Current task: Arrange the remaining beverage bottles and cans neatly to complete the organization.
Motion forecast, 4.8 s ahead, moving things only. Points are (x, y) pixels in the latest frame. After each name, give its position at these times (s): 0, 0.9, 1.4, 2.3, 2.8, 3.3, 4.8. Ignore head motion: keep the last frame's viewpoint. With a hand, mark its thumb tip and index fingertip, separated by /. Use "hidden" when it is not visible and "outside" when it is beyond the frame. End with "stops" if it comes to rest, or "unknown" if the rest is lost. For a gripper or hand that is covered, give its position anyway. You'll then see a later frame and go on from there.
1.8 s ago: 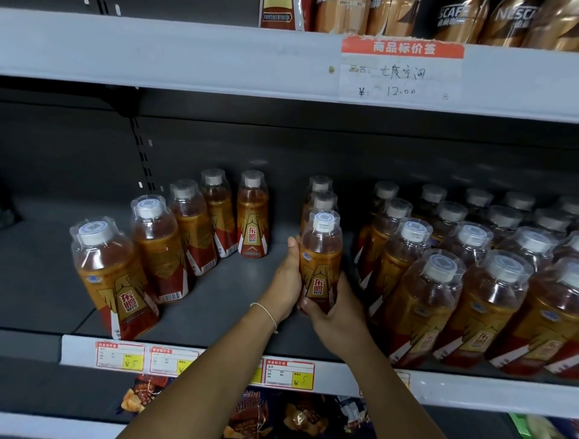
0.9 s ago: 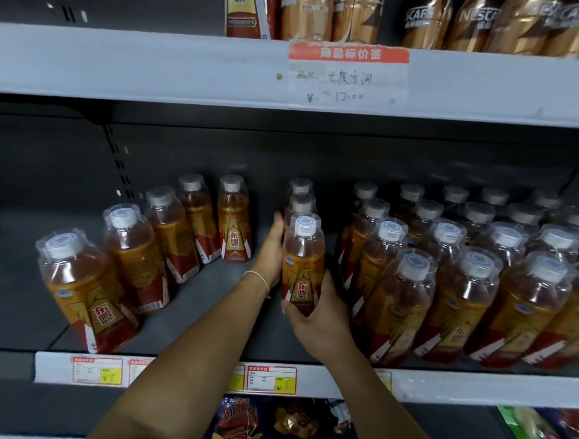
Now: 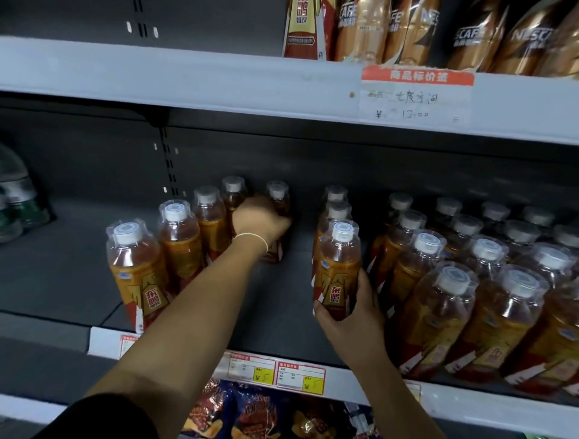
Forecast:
amber drink bottle with white cap: (337, 270) (353, 259) (353, 259) (353, 259) (346, 242) (352, 239) (370, 242)
amber drink bottle with white cap: (335, 217) (335, 217) (335, 217) (335, 217) (336, 212) (342, 213) (364, 216)
amber drink bottle with white cap: (334, 196) (334, 196) (334, 196) (334, 196) (334, 196) (339, 195) (361, 198)
amber drink bottle with white cap: (276, 222) (326, 306) (333, 303) (336, 300) (333, 301) (341, 302) (357, 298)
left hand: (288, 212)/(271, 215) (368, 302)/(303, 280) (324, 292)/(308, 320) (302, 248)/(300, 246) (312, 229)/(336, 238) (319, 232)/(336, 242) (332, 256)/(360, 261)
right hand: (314, 304)/(357, 265) (333, 352)/(350, 293) (328, 345)/(345, 302) (323, 347)/(348, 304) (318, 345)/(354, 305) (329, 346)/(364, 308) (344, 348)/(388, 315)

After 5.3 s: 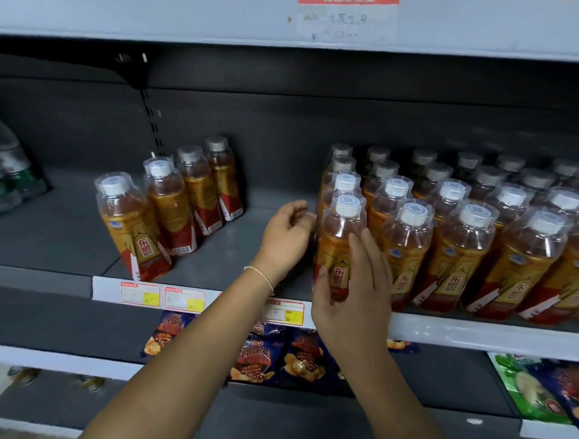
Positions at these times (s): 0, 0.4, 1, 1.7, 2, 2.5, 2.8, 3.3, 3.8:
amber drink bottle with white cap: (133, 227) (133, 227) (128, 226) (220, 225) (258, 211) (272, 183) (273, 180) (262, 176) (259, 154)
amber drink bottle with white cap: (171, 207) (171, 207) (171, 207) (171, 207) (171, 207) (171, 207) (171, 207) (161, 196) (179, 210)
left hand: (309, 215)/(308, 206) (195, 200)/(204, 195) (122, 224)/(121, 218) (216, 223)/(213, 209) (252, 208)/(256, 203) (232, 214)/(240, 203) (231, 217)/(240, 208) (183, 203)/(193, 189) (147, 207)/(169, 214)
right hand: (327, 268)/(356, 234) (223, 249)/(230, 225) (133, 265)/(157, 230) (221, 263)/(234, 240) (252, 243)/(275, 220) (263, 205)/(282, 199) (266, 203)/(286, 196) (253, 205)/(275, 187) (194, 226)/(205, 209)

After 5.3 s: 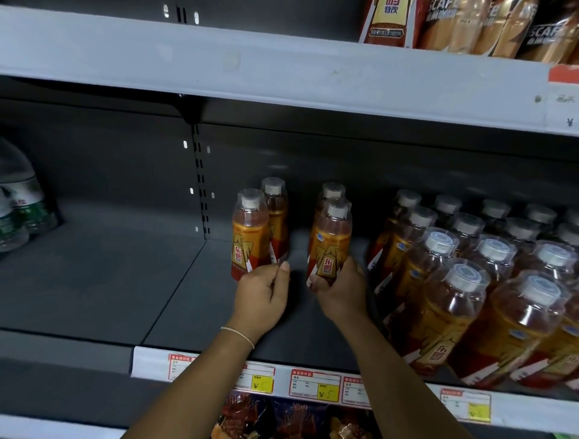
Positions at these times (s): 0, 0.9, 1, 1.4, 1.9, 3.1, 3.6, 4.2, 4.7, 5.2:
amber drink bottle with white cap: (329, 244) (331, 216) stops
amber drink bottle with white cap: (250, 234) (251, 238) (251, 239) (265, 249) (317, 272) (331, 270) (332, 254) stops
amber drink bottle with white cap: (276, 218) (276, 218) (276, 218) (276, 218) (276, 218) (276, 218) (276, 218) (261, 234) (277, 283) (317, 307)
left hand: (285, 263)/(284, 285) (227, 246)/(242, 245) (228, 245)/(247, 252) (238, 251)/(244, 280) (291, 262)/(286, 295) (304, 274)/(316, 275) (223, 242)/(231, 235) (218, 243)/(223, 234) (249, 267)/(261, 294) (283, 290)/(296, 317)
right hand: (311, 277)/(333, 259) (287, 275)/(295, 250) (275, 279)/(284, 252) (253, 293)/(276, 256) (295, 308)/(331, 272) (312, 304)/(345, 270) (255, 271)/(274, 241) (252, 265)/(269, 245) (267, 321)/(281, 285) (303, 347)/(330, 298)

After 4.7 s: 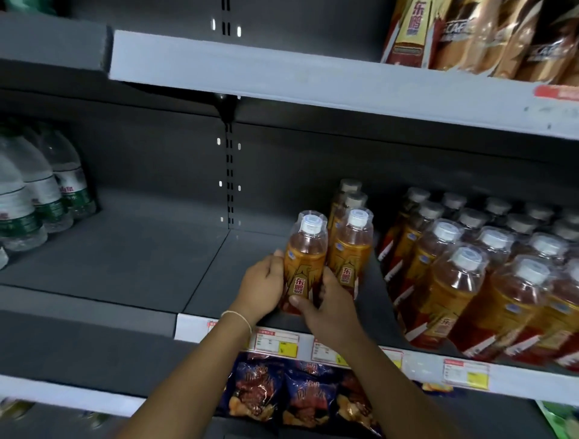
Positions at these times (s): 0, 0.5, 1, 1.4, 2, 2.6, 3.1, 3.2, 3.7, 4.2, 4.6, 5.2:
amber drink bottle with white cap: (346, 193) (346, 193) (346, 193) (346, 193) (346, 193) (346, 193) (351, 187) (351, 187) (354, 187) (369, 190) (374, 190) (380, 192)
amber drink bottle with white cap: (348, 207) (348, 207) (348, 207) (348, 207) (348, 207) (348, 207) (352, 204) (353, 204) (355, 204) (373, 207) (378, 208) (385, 207)
amber drink bottle with white cap: (350, 252) (350, 252) (350, 252) (350, 252) (350, 252) (350, 252) (358, 225) (360, 225) (364, 230) (382, 231) (389, 231) (402, 230)
amber drink bottle with white cap: (304, 262) (335, 281) (353, 284) (355, 282) (354, 282) (352, 284) (351, 284) (351, 284) (362, 287) (376, 290) (381, 290) (385, 287)
left hand: (277, 250)/(286, 274) (309, 268)/(318, 294) (329, 272)/(335, 286) (328, 275)/(338, 287) (319, 272)/(331, 277) (320, 224)/(325, 231) (329, 223)/(354, 234) (330, 222)/(357, 234) (332, 222)/(360, 231) (349, 224)/(373, 236) (353, 226)/(377, 238) (350, 230)/(359, 239)
right hand: (292, 297)/(304, 267) (325, 319)/(348, 279) (332, 316)/(364, 276) (327, 316)/(353, 283) (328, 315)/(351, 292) (328, 319)/(369, 287) (326, 317)/(369, 287) (326, 317)/(368, 288) (335, 321)/(381, 292) (349, 322)/(397, 294) (352, 329)/(400, 303) (363, 319)/(412, 294)

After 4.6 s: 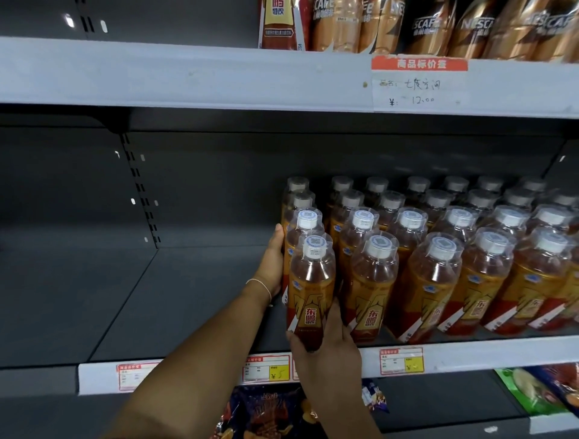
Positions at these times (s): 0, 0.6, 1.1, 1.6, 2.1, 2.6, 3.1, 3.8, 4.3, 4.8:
amber drink bottle with white cap: (303, 229) (315, 227) (315, 227) (315, 227) (315, 227) (315, 227) (317, 225) (313, 224) stops
left hand: (282, 225)/(309, 234) (280, 230)/(293, 237) (341, 320)/(302, 264) (333, 319)/(302, 267) (338, 321)/(300, 264) (300, 227)/(297, 220) (332, 228)/(316, 215) (327, 226)/(315, 212) (278, 232)/(288, 222) (327, 329)/(307, 295)
right hand: (286, 337)/(333, 299) (292, 326)/(342, 289) (355, 328)/(386, 300) (350, 324)/(375, 302) (351, 326)/(380, 297) (352, 326)/(371, 307) stops

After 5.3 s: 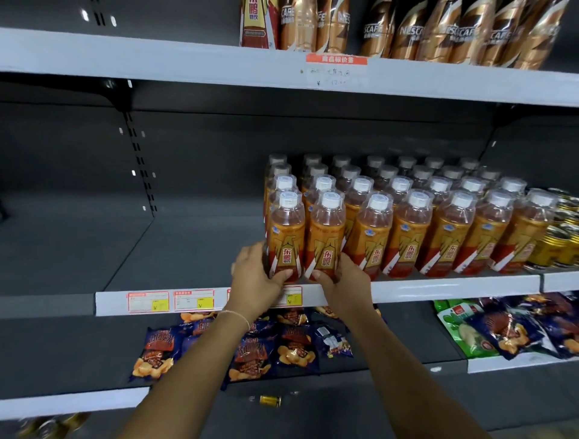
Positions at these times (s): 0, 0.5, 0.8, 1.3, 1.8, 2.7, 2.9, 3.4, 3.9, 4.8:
amber drink bottle with white cap: (325, 236) (333, 235) (336, 233) (350, 234) stops
left hand: (288, 269)/(273, 249) (337, 262)/(315, 277) (337, 261)/(314, 273) (380, 261)/(355, 271) (383, 262)/(362, 278) (442, 264)/(421, 275) (456, 261)/(433, 268) (455, 260)/(433, 265) (512, 278)/(497, 273) (526, 258)/(492, 257)
right hand: (317, 270)/(328, 260) (360, 263)/(369, 264) (357, 262)/(369, 263) (398, 265)/(406, 254) (413, 261)/(417, 263) (467, 261)/(471, 262) (470, 261)/(479, 251) (471, 262)/(478, 251) (528, 254)/(532, 248) (536, 168)/(511, 175)

